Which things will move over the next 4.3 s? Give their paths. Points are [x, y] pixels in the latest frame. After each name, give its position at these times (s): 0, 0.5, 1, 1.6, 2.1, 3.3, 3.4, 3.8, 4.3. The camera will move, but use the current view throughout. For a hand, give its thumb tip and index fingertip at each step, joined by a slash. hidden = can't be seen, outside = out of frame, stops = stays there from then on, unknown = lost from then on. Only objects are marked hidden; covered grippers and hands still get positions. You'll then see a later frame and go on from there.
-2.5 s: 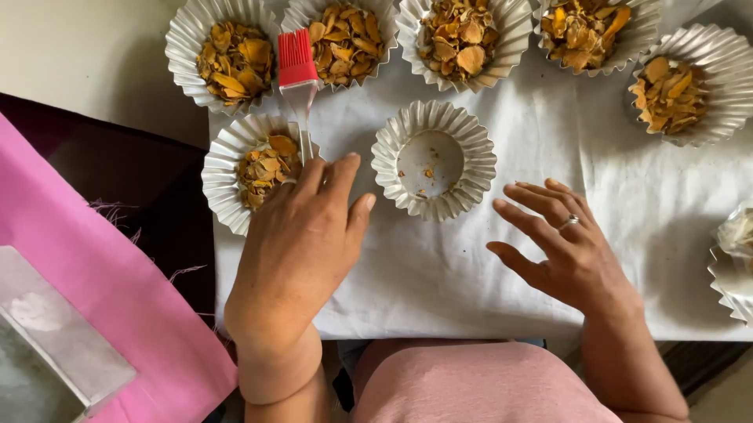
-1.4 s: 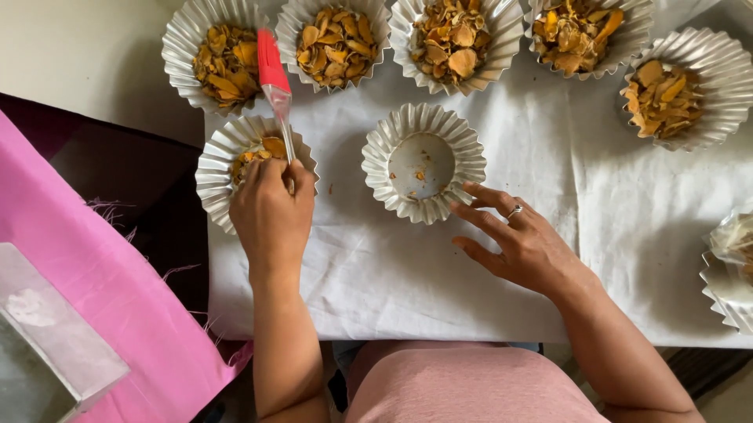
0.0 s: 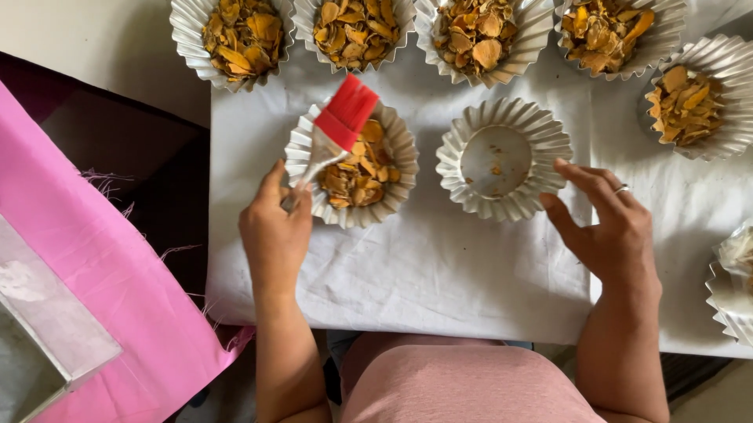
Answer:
red silicone brush with clear handle: [322, 153] [343, 139] [348, 98] [344, 145] [257, 173] [292, 189] [310, 206] [315, 196] [276, 178]
fluted metal tin full of dried slices: [352, 162] [373, 146] stops
fluted metal tin, mostly empty: [504, 159] [509, 142] stops
dried orange slice: [372, 130] [372, 130] [372, 130] [372, 130] [376, 112] [463, 103] [458, 109] [462, 113] hidden
left hand: [305, 191]/[281, 160] [321, 175]/[288, 138] [334, 172]/[284, 127] [256, 146]/[336, 94] [305, 136]/[293, 123] [324, 166]/[320, 134] [348, 191]/[351, 160] [348, 169]/[345, 139] [302, 148]/[295, 120]
right hand: [545, 196]/[560, 164] [545, 188]/[565, 155] [527, 203]/[549, 170] [419, 135]/[414, 103] [389, 115]/[408, 111] [476, 120]/[450, 99] [470, 118]/[449, 109] [461, 144]/[461, 122] [406, 153]/[401, 129]

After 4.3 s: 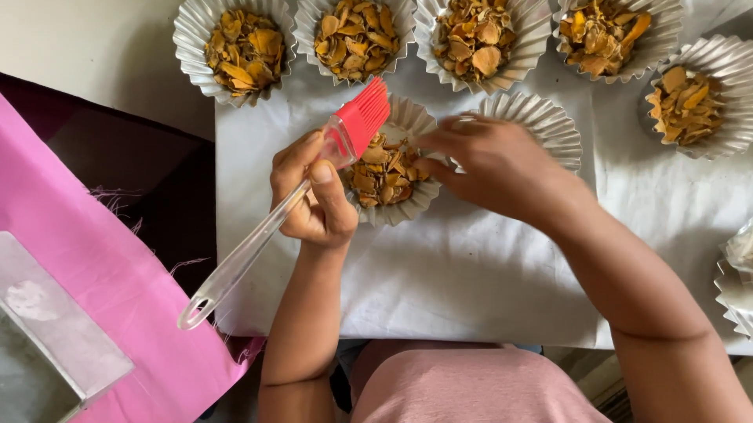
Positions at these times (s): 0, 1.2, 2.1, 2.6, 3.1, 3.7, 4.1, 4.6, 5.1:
red silicone brush with clear handle: [294, 197] [284, 203] [334, 239] [339, 205] [289, 207] [279, 208] [278, 208] [303, 213] [285, 201]
dried orange slice: hidden [399, 144] [455, 157] [461, 143] [531, 155] stops
dried orange slice: hidden hidden hidden hidden hidden hidden [417, 141] [435, 134] [484, 107]
left hand: [319, 168]/[311, 140] [311, 180]/[308, 149] [380, 212]/[376, 188] [379, 175]/[379, 155] [317, 177]/[313, 153] [316, 173]/[317, 149] [302, 183]/[307, 160] [343, 178]/[342, 160] [320, 163]/[313, 148]
right hand: [419, 166]/[413, 142] [413, 148]/[399, 143] [467, 162]/[434, 142] [484, 152]/[451, 124] [495, 167]/[500, 118] [385, 187]/[390, 176] [428, 129]/[425, 135] [452, 128]/[448, 134] [490, 122]/[495, 119]

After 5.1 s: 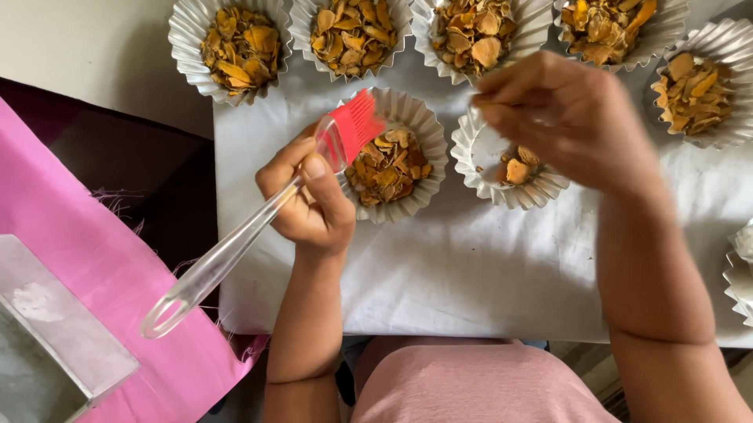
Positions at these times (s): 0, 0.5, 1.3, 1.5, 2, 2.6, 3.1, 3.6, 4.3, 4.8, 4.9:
red silicone brush with clear handle: [278, 200] [276, 196] [271, 199] [269, 199] [280, 189] [272, 197] [258, 204] [263, 220] [292, 212] [262, 208] [262, 210]
dried orange slice: hidden hidden hidden hidden [412, 129] [527, 147] hidden hidden hidden hidden hidden
dried orange slice: hidden hidden hidden hidden hidden hidden hidden [419, 147] [435, 139] hidden hidden
left hand: [312, 161]/[305, 145] [318, 158]/[309, 141] [310, 158]/[310, 142] [306, 159]/[307, 143] [326, 154]/[327, 145] [315, 157]/[311, 145] [301, 162]/[296, 150] [316, 188]/[325, 172] [343, 168]/[344, 149] [311, 166]/[306, 151] [312, 165]/[311, 153]
right hand: [487, 115]/[491, 113] [462, 126]/[456, 103] [400, 139]/[412, 146] [395, 143]/[406, 149] [419, 138]/[406, 131] [539, 144]/[580, 169] [409, 142]/[409, 139] [431, 146]/[429, 154] [459, 142]/[456, 140] [409, 174]/[437, 164] [370, 186]/[397, 163]

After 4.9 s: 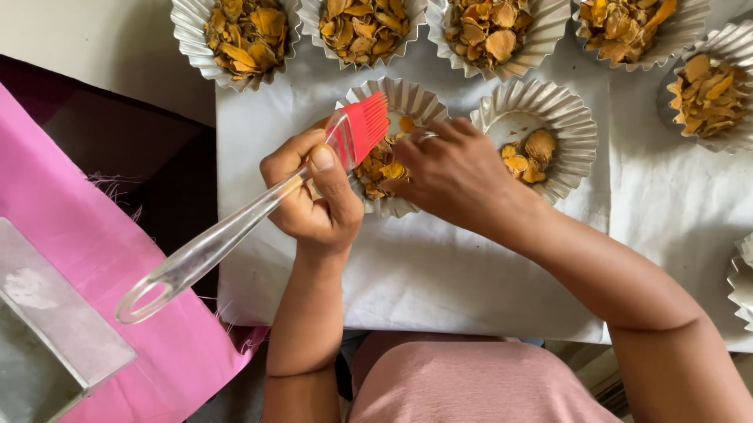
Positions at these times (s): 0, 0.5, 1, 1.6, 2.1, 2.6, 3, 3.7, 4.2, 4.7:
red silicone brush with clear handle: [271, 197] [258, 194] [271, 175] [277, 195] [258, 195] [256, 202] [283, 224] [287, 204] [285, 204] [285, 221]
dried orange slice: hidden [405, 170] [448, 147] hidden hidden hidden hidden hidden hidden hidden
dried orange slice: hidden hidden hidden hidden hidden hidden [432, 138] [513, 125] hidden hidden
left hand: [324, 153]/[322, 140] [306, 155]/[309, 143] [329, 147]/[338, 140] [330, 159]/[322, 141] [302, 158]/[299, 143] [308, 154]/[311, 138] [328, 197]/[334, 173] [331, 161]/[321, 142] [329, 161]/[321, 143] [329, 184]/[328, 162]
right hand: [378, 177]/[406, 155] [417, 179]/[418, 152] [458, 145]/[439, 128] [506, 147]/[497, 119] [445, 145]/[443, 122] [414, 173]/[418, 165] [432, 141]/[419, 154] [523, 134]/[502, 118] [422, 185]/[427, 156] [428, 146]/[423, 140]

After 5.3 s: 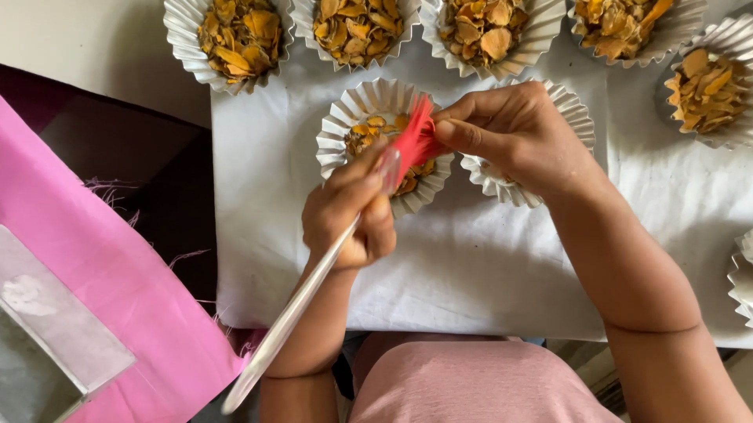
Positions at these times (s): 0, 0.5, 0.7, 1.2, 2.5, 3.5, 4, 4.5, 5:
red silicone brush with clear handle: [341, 239] [288, 208] [279, 210] [276, 209] [294, 207] [318, 248] [301, 218] [283, 218] [277, 229]
left hand: [368, 202]/[369, 175] [327, 165]/[318, 147] [320, 166]/[310, 146] [317, 163]/[306, 146] [337, 160]/[327, 140] [362, 212]/[357, 182] [339, 173]/[328, 155] [319, 171]/[310, 156] [324, 193]/[314, 175]
right hand: [440, 135]/[426, 132] [482, 152]/[480, 139] [403, 153]/[386, 143] [379, 156]/[385, 140] [541, 134]/[566, 147] [442, 141]/[439, 134] [540, 147]/[561, 145] [403, 143]/[381, 143] [423, 151]/[411, 140]

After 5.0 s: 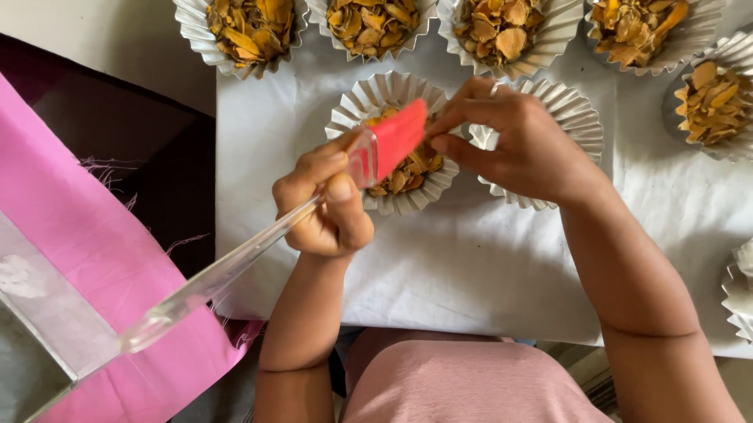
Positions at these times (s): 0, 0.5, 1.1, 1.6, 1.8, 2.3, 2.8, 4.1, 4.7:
red silicone brush with clear handle: [292, 217] [287, 199] [287, 204] [290, 215] [329, 235] [311, 213] [289, 213] [283, 208] [299, 195]
dried orange slice: hidden hidden hidden hidden [454, 144] [496, 127] hidden hidden hidden
dried orange slice: hidden hidden hidden hidden hidden hidden hidden [456, 128] [566, 123]
left hand: [341, 182]/[331, 163] [327, 160]/[318, 140] [330, 164]/[322, 145] [342, 171]/[332, 152] [382, 197]/[381, 173] [361, 174]/[351, 151] [332, 169]/[323, 151] [314, 183]/[312, 162] [346, 152]/[335, 133]
right hand: [438, 145]/[426, 134] [512, 145]/[508, 138] [437, 121]/[433, 124] [431, 142]/[430, 134] [458, 152]/[450, 150] [512, 145]/[495, 126] [455, 156]/[447, 141] [480, 124]/[470, 129] [580, 120]/[589, 127]

